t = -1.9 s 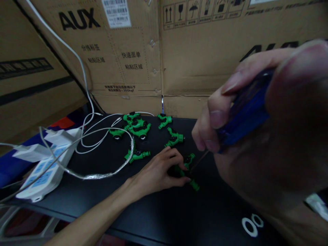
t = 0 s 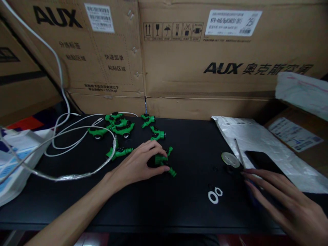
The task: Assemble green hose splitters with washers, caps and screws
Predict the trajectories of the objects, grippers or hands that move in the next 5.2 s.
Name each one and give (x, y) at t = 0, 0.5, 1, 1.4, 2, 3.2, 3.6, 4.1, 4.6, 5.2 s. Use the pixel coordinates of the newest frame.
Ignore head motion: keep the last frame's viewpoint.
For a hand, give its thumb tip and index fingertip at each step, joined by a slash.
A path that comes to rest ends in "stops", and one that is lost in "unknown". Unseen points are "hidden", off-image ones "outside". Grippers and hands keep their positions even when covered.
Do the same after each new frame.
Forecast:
green Y hose splitter: (162, 161) (164, 162) (169, 149) (168, 152) (170, 152) (164, 138) (164, 136) (195, 124) (194, 128) (164, 153)
left hand: (168, 169)/(166, 159) (171, 154)/(165, 149) (177, 147)/(178, 141) (174, 145)/(176, 145) (172, 145)/(175, 145) (159, 131)/(163, 130) (155, 128)/(161, 129) (185, 156)/(186, 156) (216, 190)/(216, 186) (171, 138)/(171, 138)

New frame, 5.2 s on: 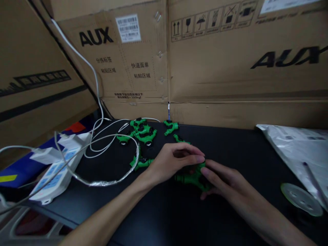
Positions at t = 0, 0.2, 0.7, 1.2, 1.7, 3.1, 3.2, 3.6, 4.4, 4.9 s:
green Y hose splitter: (194, 177) (192, 179) (196, 179) (199, 171) (199, 170) (198, 164) (201, 165) (197, 166) (191, 173) (190, 171)
wide white washer: outside outside outside outside outside outside outside outside (203, 173) (199, 172)
left hand: (205, 160)/(203, 158) (204, 162)/(203, 161) (208, 164)/(204, 165) (209, 164)/(208, 158) (206, 163)/(211, 156) (206, 168)/(197, 146) (215, 189)/(207, 149) (203, 176)/(209, 161) (207, 192)/(206, 170) (205, 188)/(205, 169)
right hand: (200, 169)/(187, 167) (199, 169)/(187, 168) (201, 168)/(185, 167) (203, 162)/(187, 163) (203, 162)/(192, 170) (202, 179)/(195, 152) (208, 167)/(204, 157) (238, 201)/(230, 177) (199, 168)/(201, 171) (210, 180)/(203, 178)

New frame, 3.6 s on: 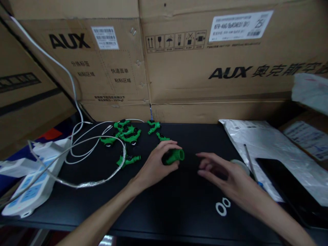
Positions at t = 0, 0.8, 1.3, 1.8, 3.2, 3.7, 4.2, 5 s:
green Y hose splitter: (174, 156) (169, 162) (169, 161) (168, 162) (168, 160) (169, 159) (168, 158) (164, 155)
wide white washer: (221, 209) (176, 160) (175, 160) (172, 160) (172, 158) (172, 157) (172, 156) hidden
black threaded adapter cap: hidden hidden hidden hidden hidden hidden (208, 166) (180, 153)
left hand: (178, 163)/(182, 151) (180, 173)/(180, 158) (179, 171)/(180, 158) (178, 171)/(179, 158) (178, 169)/(176, 156) (178, 166)/(176, 157) (175, 165)/(175, 152) (172, 162)/(170, 147)
right hand: (199, 175)/(196, 161) (173, 156)/(175, 159) (181, 164)/(176, 163) (181, 168)/(173, 166) (193, 160)/(188, 158) unknown

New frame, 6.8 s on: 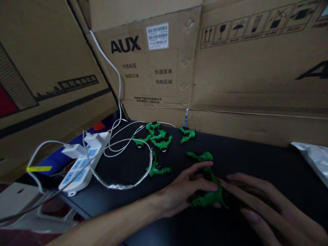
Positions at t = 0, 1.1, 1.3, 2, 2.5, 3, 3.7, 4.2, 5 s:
green Y hose splitter: (210, 193) (211, 188) (209, 188) (209, 182) (211, 196) (207, 199) (202, 195) (203, 196) (204, 198)
thin white washer: outside outside outside outside outside outside (217, 193) (219, 194) (220, 198)
black threaded adapter cap: (227, 196) (228, 193) (226, 194) (226, 192) (229, 201) (225, 201) (218, 193) (217, 193) (218, 197)
left hand: (218, 190)/(214, 164) (225, 193)/(212, 162) (222, 190)/(212, 161) (221, 193)/(210, 159) (222, 187)/(221, 168) (219, 182)/(225, 178) (213, 178)/(222, 178) (215, 180)/(223, 178) (216, 182)/(223, 180)
right hand: (245, 208)/(228, 185) (227, 207)/(226, 191) (228, 214)/(220, 190) (220, 198)/(224, 203) outside/(303, 241) outside (237, 215)/(222, 199) (242, 210)/(221, 198) (238, 219)/(225, 209)

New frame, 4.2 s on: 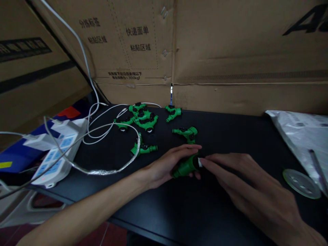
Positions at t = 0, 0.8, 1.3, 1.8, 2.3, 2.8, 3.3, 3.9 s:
thin white washer: (200, 162) (201, 165) (201, 166) (200, 162) (200, 162) (199, 163) (199, 164) (203, 174)
black threaded adapter cap: (199, 162) (200, 165) (200, 165) (200, 162) (199, 162) (199, 163) (199, 165) (201, 173)
left hand: (197, 150)/(205, 148) (198, 152)/(205, 150) (199, 153)/(205, 148) (195, 150)/(203, 146) (195, 150)/(202, 147) (197, 151)/(204, 149) (198, 153)/(204, 147) (204, 159)/(201, 143)
right hand: (219, 171)/(201, 164) (215, 179)/(203, 173) (209, 177)/(198, 168) (213, 177)/(202, 169) (211, 174)/(200, 169) (212, 180)/(199, 172) (211, 178)/(199, 171) (218, 170)/(212, 170)

